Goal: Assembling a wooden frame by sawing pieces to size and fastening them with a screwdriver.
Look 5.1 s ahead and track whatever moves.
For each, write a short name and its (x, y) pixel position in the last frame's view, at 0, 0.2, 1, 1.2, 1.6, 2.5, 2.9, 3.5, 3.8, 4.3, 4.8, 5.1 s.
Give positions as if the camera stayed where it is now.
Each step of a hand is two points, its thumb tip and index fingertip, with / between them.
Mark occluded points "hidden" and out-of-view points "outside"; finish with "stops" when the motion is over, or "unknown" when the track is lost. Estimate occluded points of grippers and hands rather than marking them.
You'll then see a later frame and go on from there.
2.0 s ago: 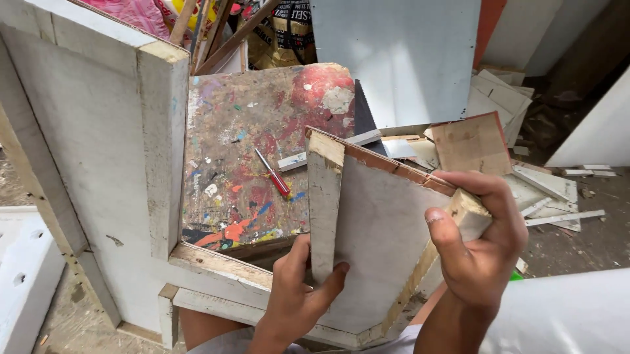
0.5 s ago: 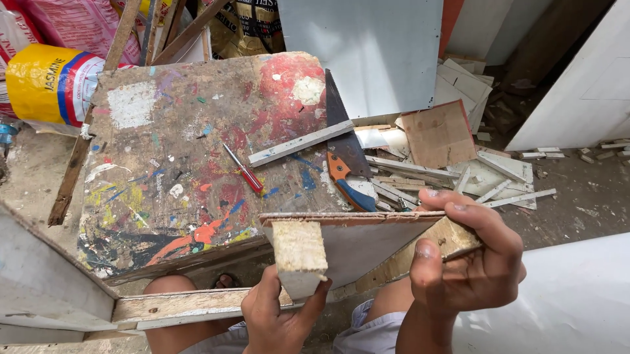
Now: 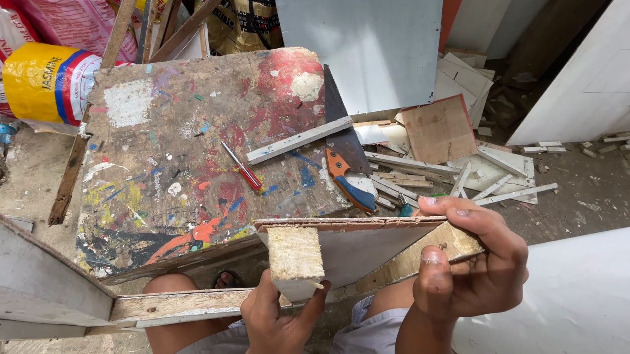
white wooden frame with plywood backing: (167, 313) (168, 312) (143, 303) (133, 316) (129, 337) (138, 276) (167, 257) (170, 251) (176, 249) stops
red-handled screwdriver: (242, 168) (242, 168) (242, 168) (242, 168) (242, 168) (365, 162) (457, 157) (377, 168) (325, 118) (346, 128) (313, 125) (342, 129)
left hand: (323, 284)/(296, 275) (321, 285)/(293, 268) (313, 260)/(292, 249) (304, 255)/(280, 255) (309, 248)/(283, 227) (313, 209)/(297, 195) (307, 196)/(289, 183) (311, 194)/(299, 185) stops
right hand: (438, 243)/(461, 220) (439, 246)/(463, 223) (345, 264)/(350, 229) (309, 223)/(313, 200) (260, 195)/(274, 179) (329, 152)/(334, 154) (488, 135)/(461, 144) (407, 177)/(399, 171) (371, 116)/(381, 114) (391, 107)/(390, 117) (371, 100)/(367, 111) (390, 111)/(396, 119)

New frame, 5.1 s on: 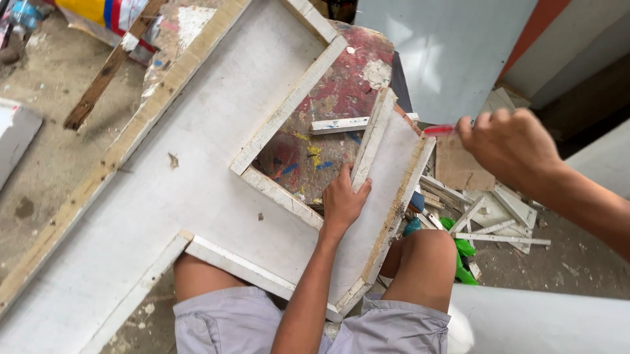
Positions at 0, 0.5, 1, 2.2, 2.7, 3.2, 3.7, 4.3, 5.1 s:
red-handled screwdriver: (455, 128) (457, 119) (456, 94) (446, 143) (455, 120) (436, 102) (420, 109) (441, 131) (446, 122)
right hand: (491, 124)/(495, 134) (484, 124)/(488, 131) (490, 99)/(494, 99) (487, 144)/(487, 154) (480, 133)/(485, 150) (477, 112)/(476, 123) (475, 118)/(465, 124) (491, 139)/(485, 149) (489, 133)/(481, 152)

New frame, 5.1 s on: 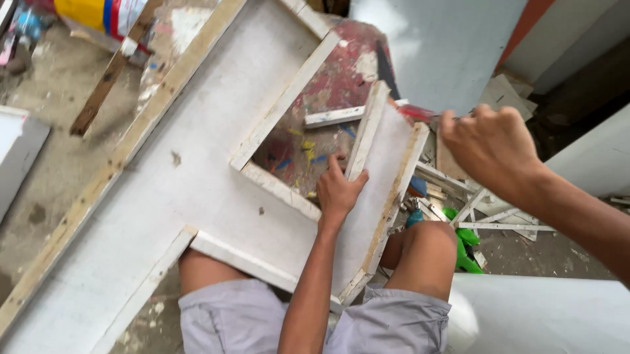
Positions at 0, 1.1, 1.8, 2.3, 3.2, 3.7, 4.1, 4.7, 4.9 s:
white wooden frame with plywood backing: (223, 189) (229, 189) (228, 191) (225, 189) (229, 190) (259, 183) (259, 183) (231, 192) (230, 191)
red-handled screwdriver: (431, 116) (430, 119) (443, 139) (424, 117) (415, 247) (406, 248) (399, 231) (441, 140) (459, 98)
left hand: (365, 175)/(343, 162) (367, 176)/(344, 160) (368, 178)/(343, 161) (368, 179)/(342, 162) (374, 176)/(350, 161) (387, 203)/(405, 199) (384, 199)/(387, 190) (363, 189)/(352, 164) (363, 189)/(352, 164)
right hand: (474, 125)/(467, 144) (465, 120)/(465, 124) (489, 144)/(470, 138) (481, 131)/(457, 130) (427, 277)/(409, 288) (411, 281)/(392, 283) (414, 260)/(404, 269) (481, 151)/(487, 163) (491, 131)/(501, 130)

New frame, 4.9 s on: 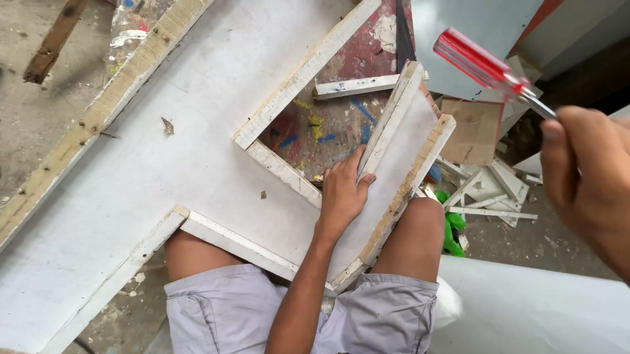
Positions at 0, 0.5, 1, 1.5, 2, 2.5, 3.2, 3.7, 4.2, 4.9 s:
red-handled screwdriver: (512, 86) (471, 114) (469, 128) (481, 110) (457, 115) (466, 109) (454, 130) (455, 111) (471, 128) (460, 114)
right hand: (545, 130)/(555, 130) (497, 138)/(503, 155) (497, 145)/(513, 168) (503, 136)/(510, 152) (490, 146)/(505, 161) (493, 141)/(501, 166) (500, 160)/(501, 176) (495, 139)/(502, 152) (522, 155)/(509, 157) (509, 142)/(497, 138)

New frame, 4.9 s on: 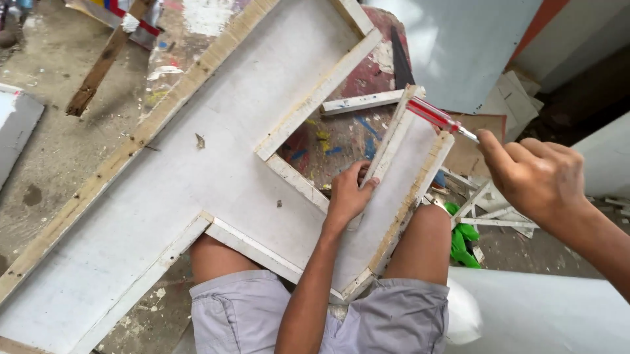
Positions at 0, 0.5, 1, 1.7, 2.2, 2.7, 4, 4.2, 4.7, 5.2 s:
white wooden frame with plywood backing: (244, 177) (246, 175) (248, 176) (249, 178) (246, 178) (247, 179) (256, 176) (256, 179) stops
red-handled screwdriver: (453, 126) (447, 133) (449, 137) (452, 128) (459, 134) (455, 221) (436, 162) (410, 176) (426, 165) (411, 171)
left hand: (379, 181)/(374, 166) (377, 180)/(373, 166) (377, 180)/(374, 166) (377, 182)/(373, 167) (377, 181)/(373, 166) (433, 168)/(432, 155) (387, 191)/(390, 180) (387, 190)/(390, 182) (385, 191)/(389, 185) (385, 192)/(388, 187)
right hand: (499, 149)/(488, 146) (509, 148)/(480, 144) (514, 162)/(483, 154) (514, 166)/(485, 145) (533, 169)/(515, 167) (464, 246)/(455, 245) (430, 186)/(421, 194) (414, 196)/(408, 203) (412, 188)/(399, 200) (404, 193)/(394, 203)

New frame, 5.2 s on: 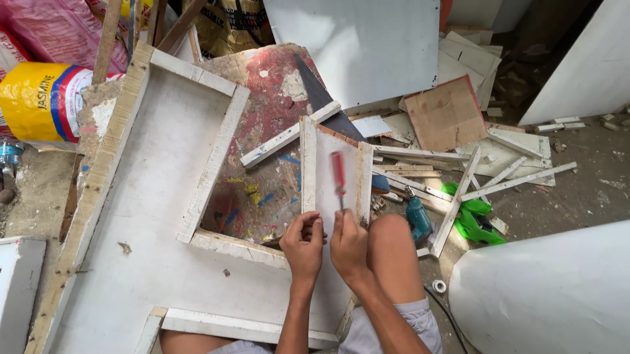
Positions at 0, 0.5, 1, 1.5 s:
red-handled screwdriver: (340, 188) (312, 199) (351, 176) (359, 183)
right hand: (339, 213)/(336, 225) (326, 215)/(325, 225) (342, 205)/(335, 221) (352, 209)/(342, 230)

